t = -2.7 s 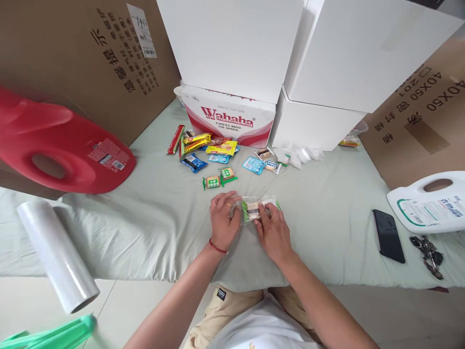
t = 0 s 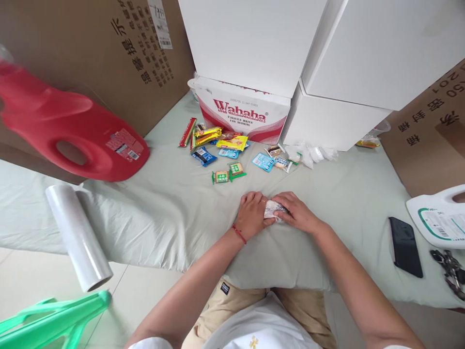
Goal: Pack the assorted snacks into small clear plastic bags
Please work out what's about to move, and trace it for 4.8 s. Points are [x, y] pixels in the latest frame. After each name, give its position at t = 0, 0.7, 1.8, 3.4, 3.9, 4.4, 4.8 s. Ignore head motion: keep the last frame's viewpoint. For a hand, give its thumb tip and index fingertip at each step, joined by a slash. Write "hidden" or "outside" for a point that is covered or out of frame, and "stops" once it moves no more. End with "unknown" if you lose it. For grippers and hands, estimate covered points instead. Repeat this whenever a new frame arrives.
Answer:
plastic-wrapped snack bundle: [273, 209] [302, 223] [359, 151] [359, 151] [359, 151] [348, 144] [348, 147]
clear plastic wrap sheet: [293, 152] [293, 152] [285, 152] [248, 192] [252, 195] [258, 194] [260, 198]
left hand: [274, 220]/[268, 205] [267, 210]/[264, 189] [256, 195]/[241, 203] [257, 188]/[253, 194] [261, 195]/[252, 192] [263, 197]/[256, 195] [262, 202]/[259, 198]
right hand: [275, 213]/[269, 201] [306, 235]/[306, 218] [289, 155]/[290, 156] [273, 194]/[273, 196] unknown

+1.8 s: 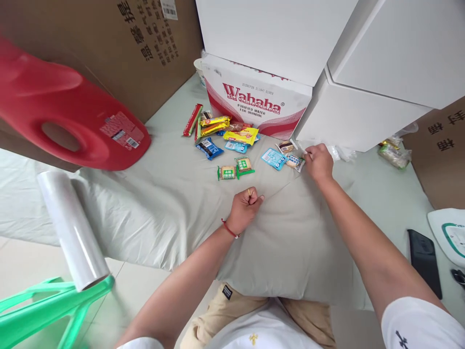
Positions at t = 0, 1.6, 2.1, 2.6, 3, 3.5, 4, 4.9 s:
plastic-wrapped snack bundle: [393, 153] [393, 153] [393, 153] [376, 146] [375, 149] [317, 175] [270, 189] [276, 189]
clear plastic wrap sheet: [301, 150] [258, 195] [262, 197] [268, 197] [269, 200] [289, 202] [277, 209] [276, 207]
left hand: [265, 197]/[248, 204] [268, 190]/[262, 195] [271, 197]/[261, 192] [274, 200]/[265, 196] [271, 204]/[268, 200] [261, 195]/[271, 188] [270, 203]/[277, 199] [276, 209]/[270, 180]
right hand: [303, 153]/[303, 154] [285, 197]/[284, 199] unknown

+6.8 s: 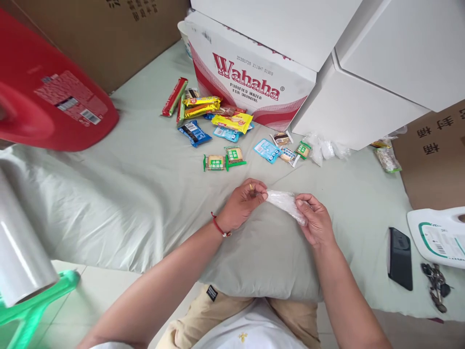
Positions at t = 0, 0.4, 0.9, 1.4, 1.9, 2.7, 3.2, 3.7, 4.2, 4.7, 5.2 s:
clear plastic wrap sheet: [285, 204] [285, 202] [266, 182] [266, 185] [282, 193] [276, 194] [284, 192] [279, 200] [281, 203] [264, 199] [273, 211]
left hand: [269, 194]/[265, 196] [265, 195]/[258, 187] [273, 197]/[265, 204] [274, 199]/[266, 205] [265, 195]/[256, 200] [257, 183]/[251, 178] [258, 183]/[246, 174] [256, 179]/[253, 186] [245, 171]/[249, 181] [246, 171]/[252, 183] [237, 168]/[252, 182]
right hand: [296, 201]/[297, 200] [304, 201]/[305, 196] [269, 211]/[267, 214] [291, 197]/[287, 201] [305, 191]/[304, 195] [299, 191]/[297, 195] [309, 192]/[305, 195] [306, 195]/[302, 196] [329, 222]/[329, 219] [266, 206]/[263, 207] [289, 208]/[288, 211]

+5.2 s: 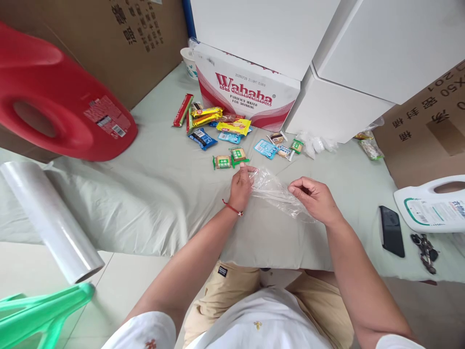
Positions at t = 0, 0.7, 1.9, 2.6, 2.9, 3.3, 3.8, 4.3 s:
clear plastic wrap sheet: [277, 191] [286, 186] [285, 187] [288, 204] [296, 216] [292, 226] [286, 220] [286, 218]
left hand: [244, 160]/[257, 173] [276, 172]/[274, 185] [251, 179]/[250, 184] [254, 178]/[251, 185] [262, 190]/[260, 197] [256, 197]/[256, 202] [250, 196]/[251, 200] [250, 195]/[252, 199]
right hand: [289, 188]/[289, 192] [283, 170]/[282, 175] [319, 175]/[301, 184] [336, 200]/[327, 198] [316, 158]/[300, 164] [277, 174]/[276, 173] [284, 180]/[276, 178] [281, 175]/[282, 175]

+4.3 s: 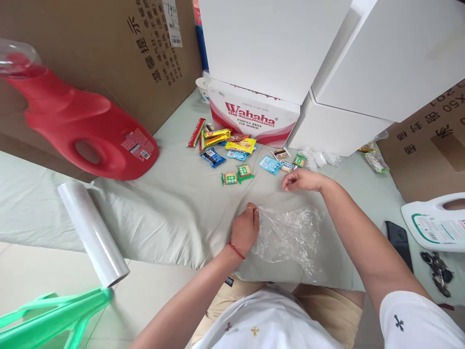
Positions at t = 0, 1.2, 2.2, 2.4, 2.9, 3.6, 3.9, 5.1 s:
clear plastic wrap sheet: [288, 233] [282, 209] [281, 218] [280, 218] [271, 218] stops
brown and white snack packet: [209, 128] [209, 128] [209, 128] [209, 128] [209, 128] hidden hidden [234, 146]
long red snack bar: [197, 133] [197, 133] [197, 133] [197, 133] [197, 133] [204, 130] [207, 129] [238, 156]
left hand: [255, 210]/[256, 213] [258, 223]/[263, 208] [257, 211]/[252, 194] [255, 215]/[249, 197] stops
right hand: [283, 191]/[284, 191] [260, 169]/[253, 162] [298, 232]/[299, 214] [306, 216]/[303, 204] [269, 169]/[275, 161] [194, 142]/[193, 134] [197, 154]/[198, 147] [235, 151]/[237, 147]

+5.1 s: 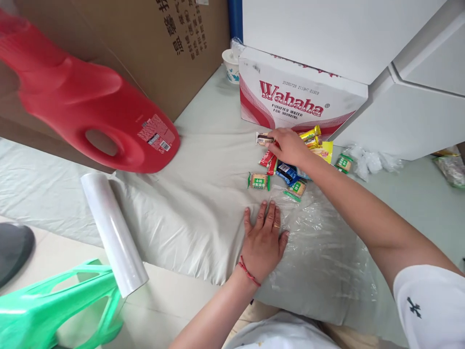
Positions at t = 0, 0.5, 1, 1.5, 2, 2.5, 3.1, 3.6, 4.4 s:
green-edged biscuit packet: [296, 189] [296, 189] [296, 189] [296, 189] [294, 190] [314, 174] [304, 221] [311, 228] [313, 229]
brown and white snack packet: [265, 140] [253, 138] [273, 172] [310, 225] [310, 224] [310, 224] hidden hidden hidden
left hand: [289, 232]/[281, 208] [288, 232]/[282, 208] [288, 231]/[281, 207] [289, 232]/[281, 206] [289, 231]/[280, 206] [288, 231]/[279, 205] [288, 230]/[279, 205] [287, 230]/[280, 205] [289, 314]/[295, 275]
right hand: [267, 146]/[267, 140] [249, 149]/[253, 137] [272, 185]/[270, 166] [308, 215]/[298, 202] [300, 196]/[288, 185] [316, 190]/[313, 174] [309, 235]/[304, 216] [309, 242]/[306, 218] [357, 285]/[345, 282]

